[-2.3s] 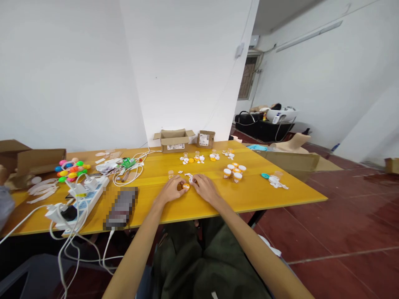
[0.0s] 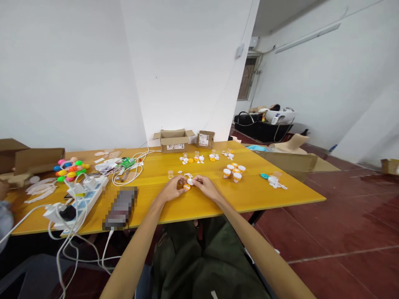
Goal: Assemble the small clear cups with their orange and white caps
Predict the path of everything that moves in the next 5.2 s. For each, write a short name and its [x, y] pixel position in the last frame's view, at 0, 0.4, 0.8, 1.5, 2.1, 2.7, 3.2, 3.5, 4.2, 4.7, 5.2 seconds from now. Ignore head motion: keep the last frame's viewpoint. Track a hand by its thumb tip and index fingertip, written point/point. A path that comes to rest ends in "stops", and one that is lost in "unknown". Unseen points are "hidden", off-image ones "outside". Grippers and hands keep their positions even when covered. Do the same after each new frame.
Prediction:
right hand: [189, 181]/[192, 185] [189, 182]/[191, 186] [188, 182]/[191, 187] [188, 182]/[190, 186] [186, 185]/[185, 185] [186, 189]/[183, 185] [186, 189]/[184, 186] [186, 189]/[184, 186] [186, 185]/[185, 187] stops

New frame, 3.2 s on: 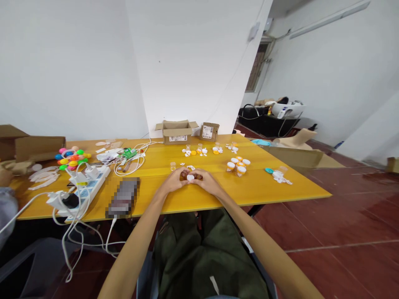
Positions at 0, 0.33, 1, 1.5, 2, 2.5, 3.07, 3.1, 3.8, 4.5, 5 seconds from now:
right hand: [187, 181]/[186, 178] [188, 181]/[186, 178] [188, 177]/[187, 179] [188, 177]/[187, 178] [187, 177]/[186, 178] [188, 176]/[187, 178] [189, 175]/[190, 174] stops

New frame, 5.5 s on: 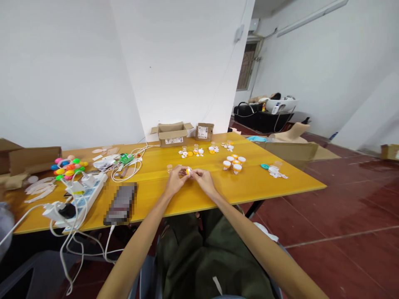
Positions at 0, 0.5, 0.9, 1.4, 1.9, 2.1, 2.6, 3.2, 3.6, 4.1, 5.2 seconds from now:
right hand: [188, 172]/[188, 177] [190, 170]/[188, 175] [188, 172]/[187, 174] [187, 172]/[189, 174] [185, 173]/[188, 175] [184, 175]/[187, 176] [182, 177]/[183, 175] [180, 178]/[184, 178] [187, 173]/[187, 176] [183, 177]/[183, 177] [184, 169]/[182, 170]

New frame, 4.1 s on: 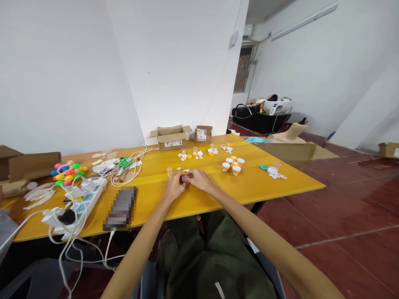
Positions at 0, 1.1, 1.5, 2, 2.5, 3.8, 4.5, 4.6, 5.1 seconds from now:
left hand: [184, 182]/[187, 179] [182, 178]/[182, 173] [178, 175]/[181, 171] [180, 170]/[180, 169] [182, 173]/[178, 171] [186, 175]/[182, 171] stops
right hand: [183, 180]/[183, 180] [184, 172]/[182, 173] [186, 169]/[183, 172] [180, 171]/[174, 169] [183, 168]/[182, 167] [181, 170]/[182, 171] stops

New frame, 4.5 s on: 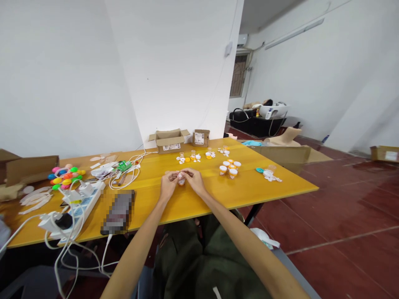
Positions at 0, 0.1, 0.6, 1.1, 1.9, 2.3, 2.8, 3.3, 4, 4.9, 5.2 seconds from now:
small white disc insert: [180, 176] [180, 176] [180, 175] [180, 176] [179, 176] [173, 171] [173, 171] [174, 172] stops
left hand: [183, 177]/[180, 175] [182, 177]/[180, 175] [182, 177]/[180, 173] [182, 177]/[180, 174] [182, 177]/[180, 175] [174, 171]/[173, 170] [175, 170]/[174, 173] [176, 173]/[175, 173] stops

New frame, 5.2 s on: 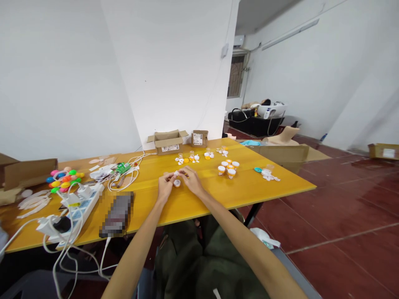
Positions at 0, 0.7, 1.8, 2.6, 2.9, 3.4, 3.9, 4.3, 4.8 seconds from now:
left hand: [177, 176]/[177, 175] [177, 176]/[176, 175] [178, 175]/[179, 175] [178, 176]/[179, 176] [178, 176]/[179, 175] [180, 185]/[178, 178] stops

